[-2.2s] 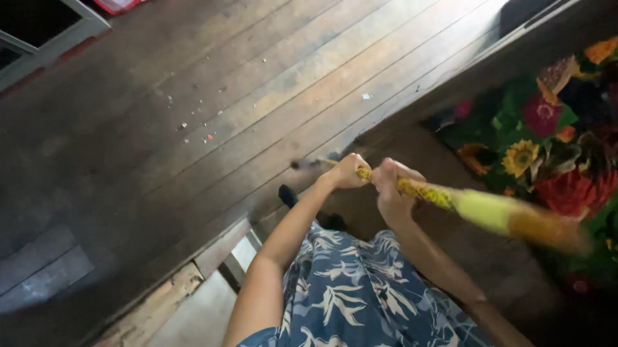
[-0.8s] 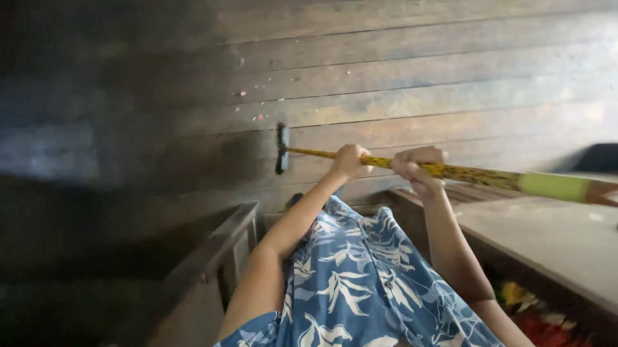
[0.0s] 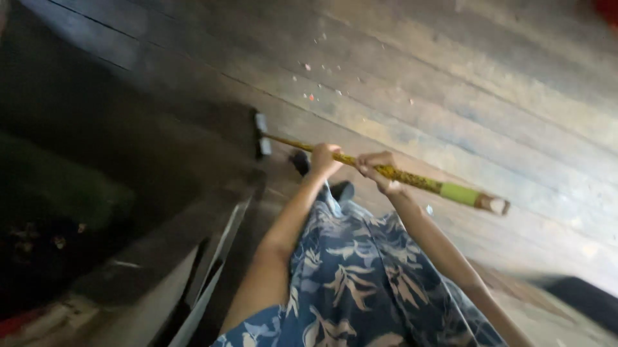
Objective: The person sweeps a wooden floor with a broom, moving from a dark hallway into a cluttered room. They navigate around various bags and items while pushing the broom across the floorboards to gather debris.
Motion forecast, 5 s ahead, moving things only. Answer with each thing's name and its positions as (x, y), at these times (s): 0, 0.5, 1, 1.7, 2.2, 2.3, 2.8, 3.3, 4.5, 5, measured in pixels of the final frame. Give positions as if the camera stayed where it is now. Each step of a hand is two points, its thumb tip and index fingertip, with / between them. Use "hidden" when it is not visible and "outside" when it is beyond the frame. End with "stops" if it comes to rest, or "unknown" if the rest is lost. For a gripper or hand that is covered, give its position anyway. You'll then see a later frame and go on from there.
yellow leopard-print broom: (348, 160) (327, 117) (346, 70) (342, 13) outside outside outside outside outside outside
left hand: (345, 154)/(339, 155) (328, 120)/(324, 119) (348, 85)/(350, 77) (340, 40)/(342, 40) (326, 16)/(320, 26) (314, 4)/(305, 18) outside/(301, 2) outside outside outside
right hand: (362, 167)/(376, 175) (338, 116)/(347, 127) (349, 46)/(362, 69) outside outside outside outside outside outside outside

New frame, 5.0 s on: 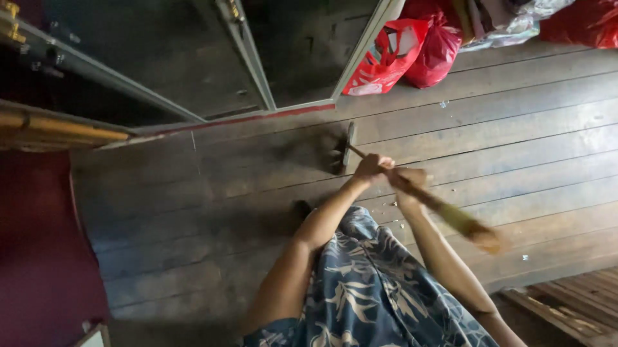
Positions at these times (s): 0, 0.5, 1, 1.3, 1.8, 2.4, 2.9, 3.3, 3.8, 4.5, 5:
yellow leopard-print broom: (388, 173) (413, 146) (449, 115) (447, 110) (459, 104) (516, 92) (544, 94) (541, 108) (511, 142) (430, 179) (403, 198)
left hand: (393, 166)/(388, 167) (411, 147)/(406, 147) (439, 122)/(430, 126) (452, 123)/(450, 118) (459, 110)/(445, 113) (506, 100)/(491, 105) (530, 106)/(515, 106) (526, 131)/(512, 125) (477, 155)/(479, 161) (391, 187)/(392, 183) (378, 196)/(379, 208)
right hand: (396, 167)/(395, 176) (434, 139)/(435, 156) (479, 100)/(480, 120) (442, 102)/(447, 104) (471, 95)/(481, 102) (548, 80)/(551, 89) (593, 82)/(589, 93) (573, 86)/(572, 92) (572, 139)/(547, 137) (494, 196)/(472, 183) (443, 220)/(422, 198)

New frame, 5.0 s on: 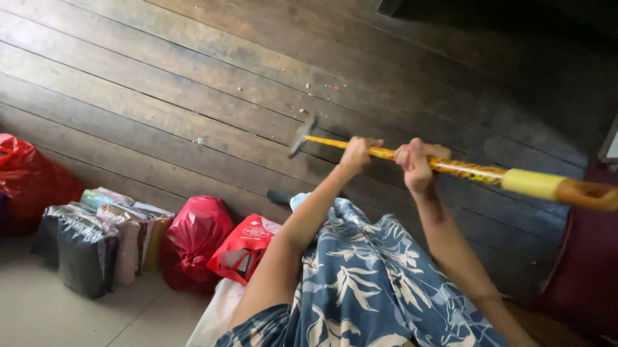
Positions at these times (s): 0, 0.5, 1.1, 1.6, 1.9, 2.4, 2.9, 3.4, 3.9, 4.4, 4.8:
yellow leopard-print broom: (382, 153) (363, 151) (385, 155) (435, 148) (420, 150) (508, 166) (484, 144) (481, 109) (526, 72) (515, 43) outside
left hand: (374, 153)/(380, 142) (368, 149)/(361, 152) (383, 148)/(379, 148) (432, 155)/(432, 152) (421, 141)/(410, 144) (496, 166)/(499, 161) (467, 141)/(450, 147) (477, 116)/(475, 111) (507, 83)/(501, 83) (485, 57)/(474, 65) (507, 13)/(497, 22)
right hand: (418, 140)/(415, 167) (373, 150)/(378, 165) (377, 133)/(388, 145) (438, 124)/(437, 132) (414, 137)/(427, 149) (537, 148)/(529, 158) (529, 147)/(530, 156) (483, 107)/(503, 113) (574, 54)/(577, 59) (590, 11)/(589, 29) outside

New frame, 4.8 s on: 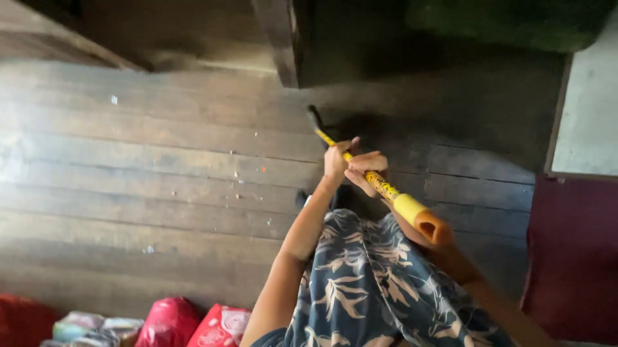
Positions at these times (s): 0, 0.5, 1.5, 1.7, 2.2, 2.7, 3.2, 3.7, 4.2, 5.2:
yellow leopard-print broom: (349, 158) (352, 121) (276, 139) (286, 139) (341, 189) (349, 226) (311, 266) (318, 284) (408, 333) outside
left hand: (357, 146)/(353, 152) (365, 115)/(358, 119) (296, 134)/(292, 137) (302, 135)/(298, 138) (354, 180)/(349, 173) (359, 217)/(353, 211) (311, 248)/(306, 245) (326, 270)/(322, 264) (394, 314)/(394, 302) outside
right hand: (348, 172)/(354, 169) (355, 125)/(364, 133) (261, 130)/(275, 142) (274, 132)/(289, 146) (337, 193)/(347, 192) (368, 240)/(373, 248) (333, 297)/(336, 307) (324, 314)/(329, 323) outside outside

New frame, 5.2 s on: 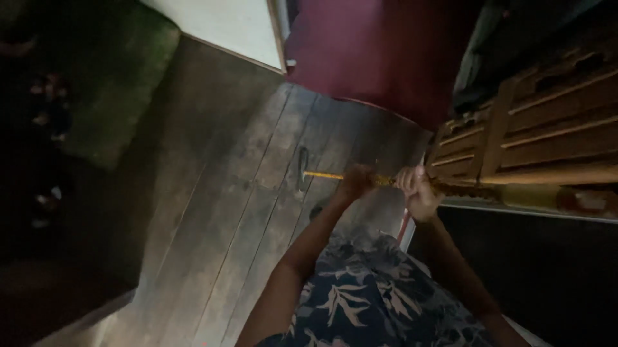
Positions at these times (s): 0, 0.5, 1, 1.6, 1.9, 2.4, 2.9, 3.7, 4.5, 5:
yellow leopard-print broom: (384, 180) (420, 190) (453, 180) (447, 130) (484, 83) (429, 46) (406, 39) outside outside outside
left hand: (375, 180)/(371, 174) (409, 184)/(405, 183) (447, 172)/(437, 173) (434, 133)/(427, 134) (460, 99)/(458, 95) (405, 70)/(404, 70) (392, 63)/(389, 66) (389, 19)/(384, 17) outside (369, 10)/(374, 22)
right hand: (422, 175)/(409, 186) (456, 197)/(449, 209) (487, 192)/(487, 201) (480, 117)/(487, 129) (546, 53)/(537, 72) outside/(470, 17) outside/(438, 7) outside outside outside

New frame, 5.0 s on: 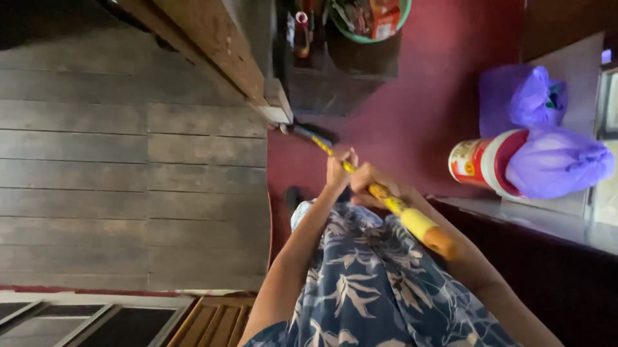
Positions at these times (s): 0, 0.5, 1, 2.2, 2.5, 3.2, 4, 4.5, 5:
yellow leopard-print broom: (350, 168) (343, 170) (350, 170) (292, 213) (299, 224) (254, 246) (4, 278) outside outside
left hand: (352, 144)/(345, 158) (350, 156)/(348, 161) (358, 173)/(356, 167) (304, 202)/(302, 195) (314, 212)/(312, 206) (280, 231)/(278, 226) (66, 255)/(66, 248) (42, 221)/(33, 217) (31, 218)/(31, 215)
right hand: (352, 203)/(357, 191) (346, 206)/(352, 192) (356, 184)/(364, 186) (282, 236)/(292, 239) (286, 256)/(301, 264) (227, 259)/(243, 272) outside outside outside

